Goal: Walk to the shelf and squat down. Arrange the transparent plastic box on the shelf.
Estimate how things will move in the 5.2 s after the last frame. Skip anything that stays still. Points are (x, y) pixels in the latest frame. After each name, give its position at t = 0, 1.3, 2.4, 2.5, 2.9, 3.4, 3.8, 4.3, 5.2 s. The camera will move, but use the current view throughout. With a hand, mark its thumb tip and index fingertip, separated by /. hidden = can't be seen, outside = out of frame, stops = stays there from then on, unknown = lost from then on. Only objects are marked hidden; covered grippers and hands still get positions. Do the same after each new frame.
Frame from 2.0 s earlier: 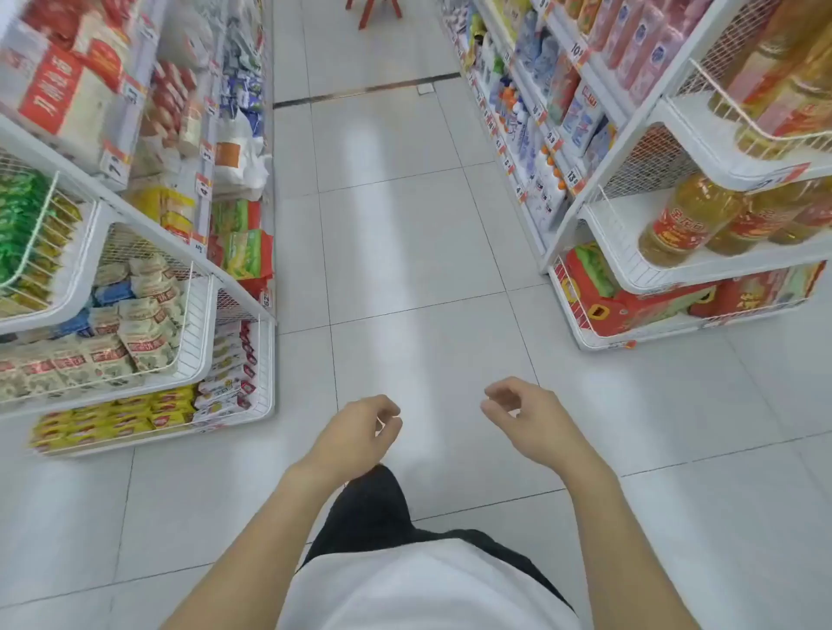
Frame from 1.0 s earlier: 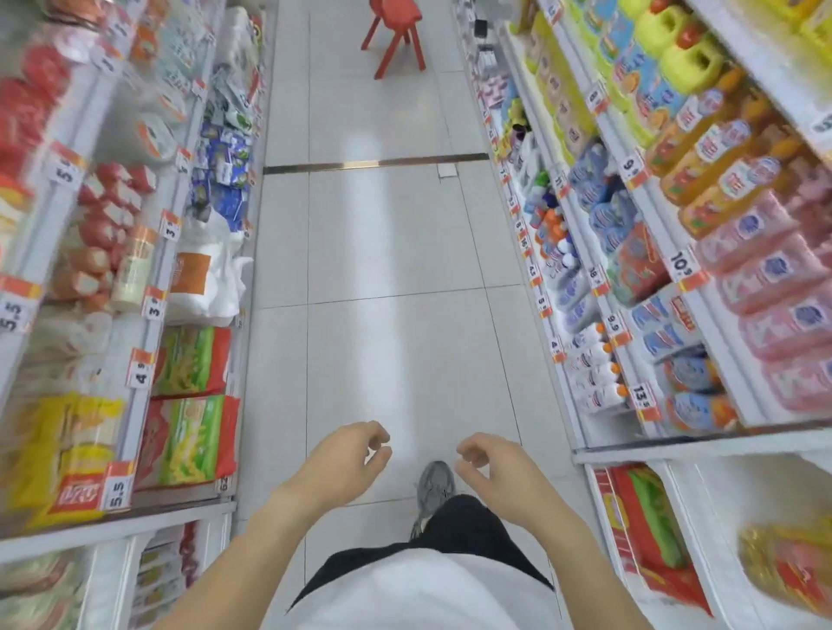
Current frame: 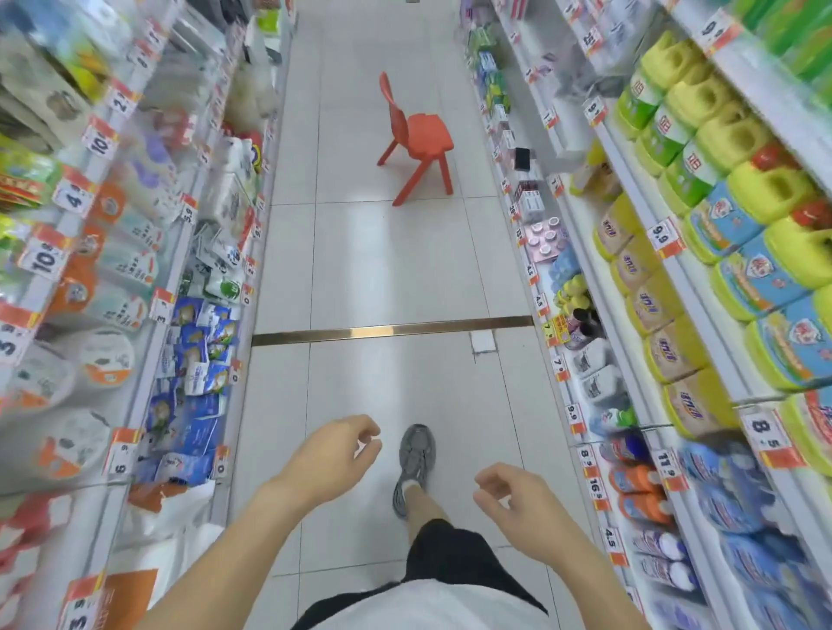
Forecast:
clear multipack with purple label: hidden hidden hidden hidden hidden hidden hidden (561, 34) (550, 56)
plastic box with red and blue label: hidden hidden hidden hidden hidden hidden (554, 73) (548, 73) (543, 58)
left hand: (377, 440)/(377, 437) (428, 29)/(427, 39) outside outside outside (526, 20)/(528, 27) (532, 61)/(549, 51) (534, 59)/(539, 55) (534, 41)/(545, 35)
right hand: (478, 493)/(474, 487) (457, 25)/(457, 33) outside outside outside (529, 32)/(530, 39) (534, 68)/(542, 62) (539, 65)/(549, 59) (542, 48)/(554, 49)

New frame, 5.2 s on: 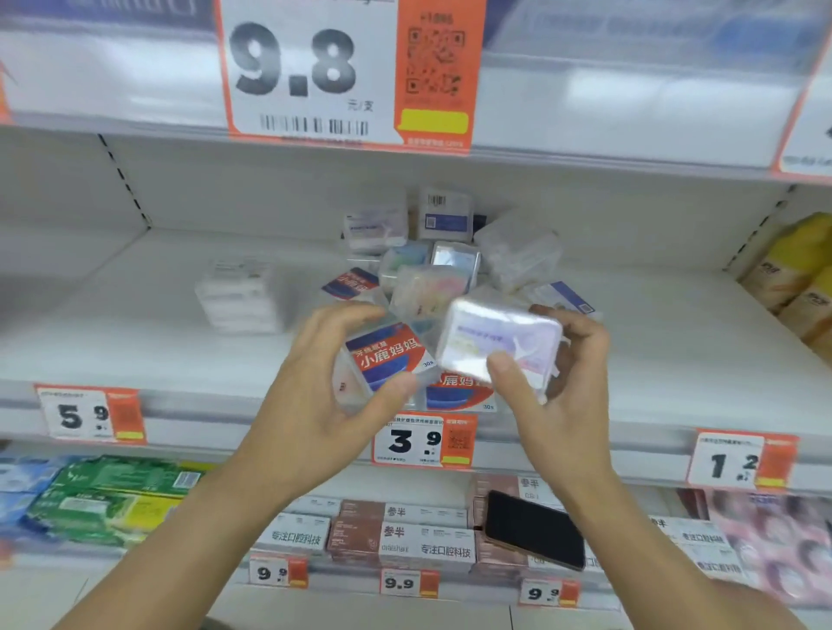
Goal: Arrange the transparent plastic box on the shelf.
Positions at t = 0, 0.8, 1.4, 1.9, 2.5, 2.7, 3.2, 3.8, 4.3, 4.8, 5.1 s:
clear multipack with white barcode label: (242, 297) (210, 301) (197, 302) (129, 345) stops
clear multipack with purple label: (501, 343) (202, 304) (75, 325) (34, 341) stops
plastic box with red and blue label: (387, 357) (383, 353) (391, 354) (389, 350) (387, 346) (354, 323) (363, 307) (560, 332) (750, 389) (750, 402) (750, 402)
plastic box with red and blue label: (460, 391) (460, 391) (460, 391) (460, 391) (460, 391) (460, 391) (445, 380) (670, 343) (801, 386) (802, 397) (802, 397)
plastic box with red and blue label: (564, 301) (564, 301) (564, 301) (564, 301) (564, 301) (564, 301) (564, 301) (564, 301) (564, 301) (569, 327) (507, 281)
left hand: (410, 375)/(389, 310) (202, 307)/(164, 281) (59, 345)/(25, 313) (187, 303)/(188, 281) (393, 376)/(397, 326) (331, 309)/(350, 310) (335, 305)/(352, 297) (549, 345)/(554, 316) (765, 404)/(737, 401) (565, 335)/(585, 311) (495, 263)/(506, 245)
right hand: (496, 361)/(538, 314) (383, 349)/(383, 324) (147, 328)/(191, 275) (263, 328)/(263, 294) (430, 391)/(440, 316) (462, 358)/(461, 323) (431, 385)/(473, 360) (697, 329)/(701, 304) (817, 361)/(800, 362) (617, 365)/(626, 319) (556, 363)/(557, 317)

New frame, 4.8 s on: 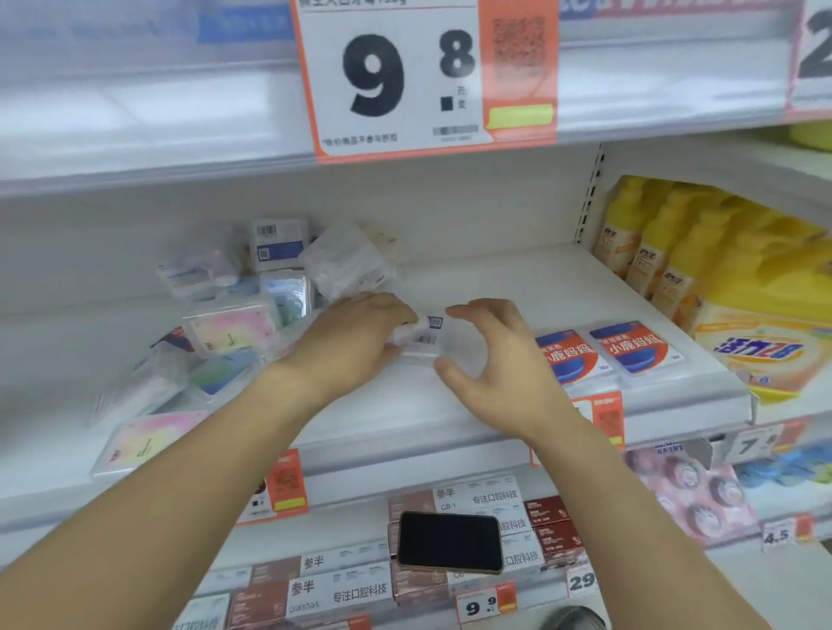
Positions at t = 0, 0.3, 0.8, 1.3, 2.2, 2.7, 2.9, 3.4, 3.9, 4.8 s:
plastic box with red and blue label: (413, 330) (317, 300) (246, 335) (362, 324) (556, 346) stops
plastic box with red and blue label: (421, 346) (410, 333) (385, 315) (445, 306) (619, 318) (592, 310) stops
plastic box with blue-green label: (277, 403) (277, 403) (277, 403) (277, 403) (277, 403) (272, 400) (231, 392) (140, 387) (205, 404) hidden
plastic box with pink-yellow label: (300, 357) (300, 357) (300, 357) (300, 357) (300, 357) (253, 389) (239, 398) (210, 417) (214, 413) hidden
plastic box with pink-yellow label: (233, 326) (233, 326) (233, 326) (233, 326) (233, 326) (233, 326) (233, 326) (233, 326) (233, 326) (205, 331)
clear plastic floss box: (143, 387) (143, 387) (143, 387) (143, 387) (143, 387) (143, 387) (143, 387) (143, 387) (143, 387) (107, 330)
left hand: (401, 340)/(417, 311) (281, 286)/(294, 264) (185, 336)/(203, 323) (311, 316)/(311, 292) (503, 359)/(494, 333) (266, 410)/(259, 358) (188, 379)/(205, 366) (65, 368)/(85, 362) (112, 394)/(133, 402) (87, 339)/(98, 301)
right hand: (441, 360)/(448, 311) (401, 370)/(401, 322) (390, 323)/(381, 318) (446, 319)/(457, 301) (633, 315)/(637, 296) (334, 376)/(338, 313) (247, 407)/(263, 326) (239, 429)/(252, 387) (274, 339)/(304, 397) (165, 381)/(172, 303)

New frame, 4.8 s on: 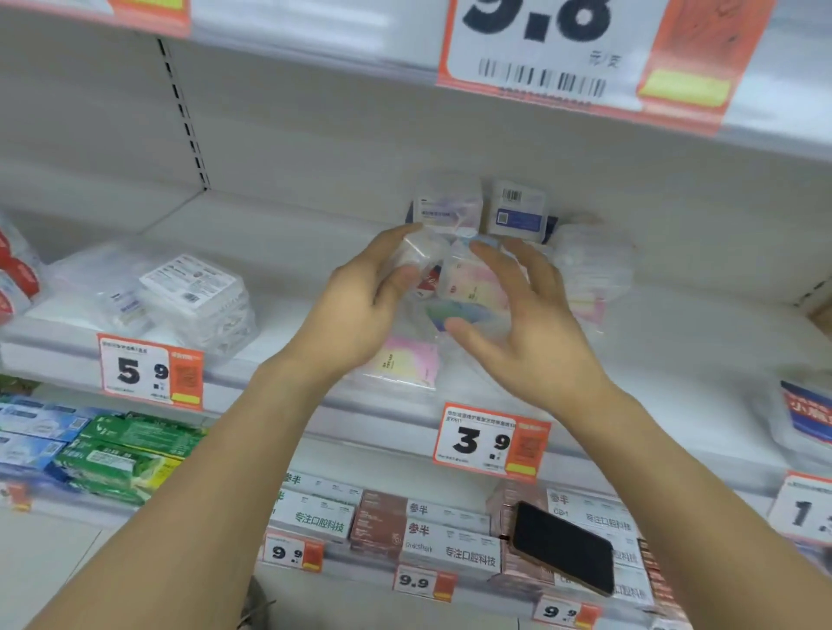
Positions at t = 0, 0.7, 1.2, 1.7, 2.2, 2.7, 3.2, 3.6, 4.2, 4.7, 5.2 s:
plastic box with blue-green label: hidden outside outside outside (381, 618) (594, 343) (590, 372) (591, 361) stops
plastic box with blue-green label: (462, 316) (505, 331) (513, 332) stops
plastic box with pink-yellow label: (473, 281) (429, 325) stops
clear plastic floss box: (419, 255) (412, 309) (408, 343) hidden hidden hidden hidden hidden hidden hidden hidden
clear bagged pack of floss boxes: (593, 260) (593, 260) (593, 260) (593, 260) (593, 260) (593, 260) (593, 260) (583, 261) (358, 246) (92, 192) (109, 214)
clear multipack with purple label: (447, 208) (447, 208) (447, 208) (447, 208) (447, 208) (447, 208) (447, 208) (447, 208) (452, 207) (400, 195) (260, 247)
left hand: (413, 259)/(422, 226) (443, 370)/(455, 295) (320, 582)/(325, 569) outside outside/(372, 600) (491, 345)/(477, 297) (495, 357)/(472, 311) (495, 360)/(477, 315) (402, 254)/(339, 199) (126, 172)/outside (124, 233)/(50, 160)
right hand: (453, 318)/(475, 248) (501, 359)/(506, 325) outside/(338, 592) outside outside/(376, 596) (606, 338)/(625, 312) (587, 347)/(577, 320) (570, 300)/(586, 224) (475, 245)/(473, 167) (386, 198)/(396, 163) (239, 239)/(273, 257)

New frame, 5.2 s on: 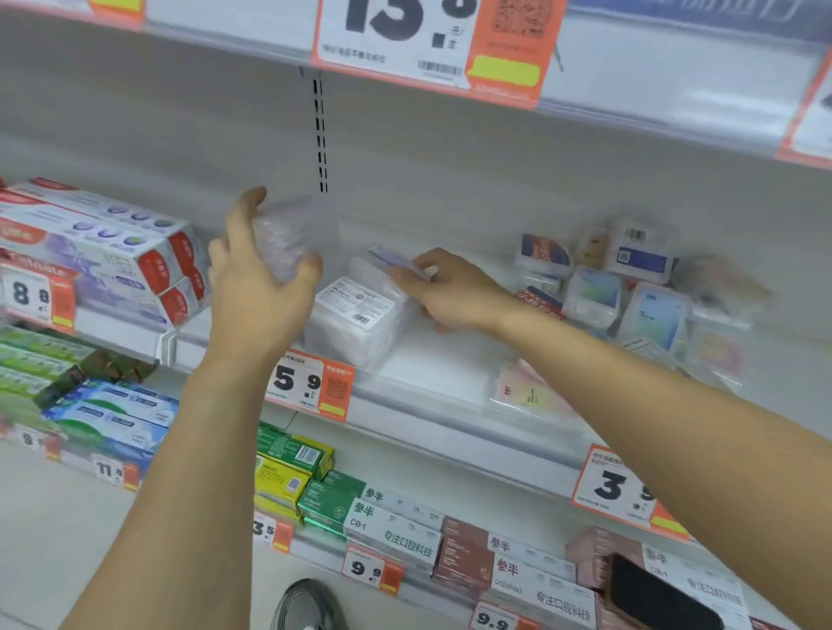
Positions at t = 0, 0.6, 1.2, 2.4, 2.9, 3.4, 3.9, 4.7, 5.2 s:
plastic box with blue-green label: (655, 377) (655, 377) (655, 377) (655, 377) (655, 377) (655, 377) (655, 377) (750, 397) (660, 381)
plastic box with pink-yellow label: (567, 362) (567, 362) (567, 362) (567, 362) (567, 362) (567, 362) (567, 362) (593, 291) (594, 325)
clear bagged pack of floss boxes: (294, 236) (272, 242) stops
clear multipack with purple label: (391, 270) (384, 290) stops
plastic box with red and blue label: (539, 303) (539, 303) (536, 307) outside outside outside outside stops
plastic box with red and blue label: (543, 253) (543, 253) (542, 248) outside outside outside outside outside outside
left hand: (314, 256)/(266, 190) (543, 332)/(520, 305) (533, 308)/(505, 304) outside outside outside outside (623, 272)/(642, 284) (631, 317)/(624, 315)
right hand: (394, 265)/(411, 282) (585, 312)/(595, 277) (530, 262)/(524, 230) outside outside outside outside (815, 360)/(772, 380) (684, 423)/(693, 373)

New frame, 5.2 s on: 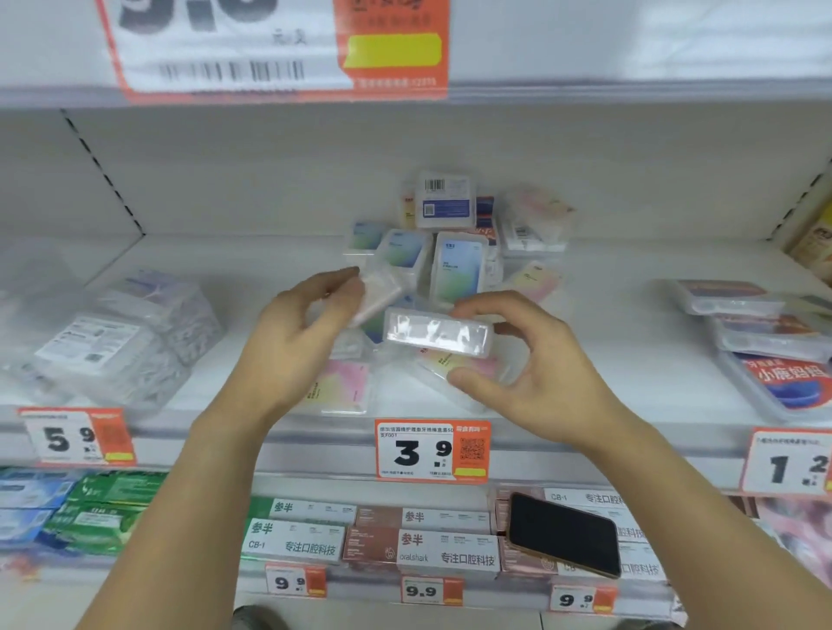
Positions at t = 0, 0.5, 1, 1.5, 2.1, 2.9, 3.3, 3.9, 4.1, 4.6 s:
plastic box with blue-green label: (438, 333) (451, 329) (471, 328) stops
clear plastic floss box: (348, 344) (337, 347) (351, 353) (367, 350) (372, 350) stops
plastic box with pink-yellow label: (530, 282) (531, 286) (531, 290) (507, 251) (473, 294) stops
plastic box with red and blue label: (446, 200) (446, 200) (446, 200) (446, 200) (446, 196) (369, 265) (363, 269) (673, 303) (747, 310) (818, 336)
plastic box with red and blue label: (485, 209) (485, 209) (485, 209) (485, 209) (485, 209) (485, 209) (465, 196) outside outside outside
left hand: (360, 281)/(374, 278) (371, 367)/(339, 275) (384, 356)/(365, 319) (397, 345)/(374, 296) (426, 337)/(422, 273) (384, 284)/(363, 245) (386, 297)/(362, 247) (722, 353)/(683, 275) (796, 349)/(752, 280) (818, 378)/(807, 323)
right hand: (457, 370)/(455, 318) (484, 323)/(486, 293) (519, 297)/(527, 275) (525, 255)/(520, 250) (427, 220)/(462, 157) (470, 196)/(469, 158) (472, 183)/(477, 170) outside outside outside

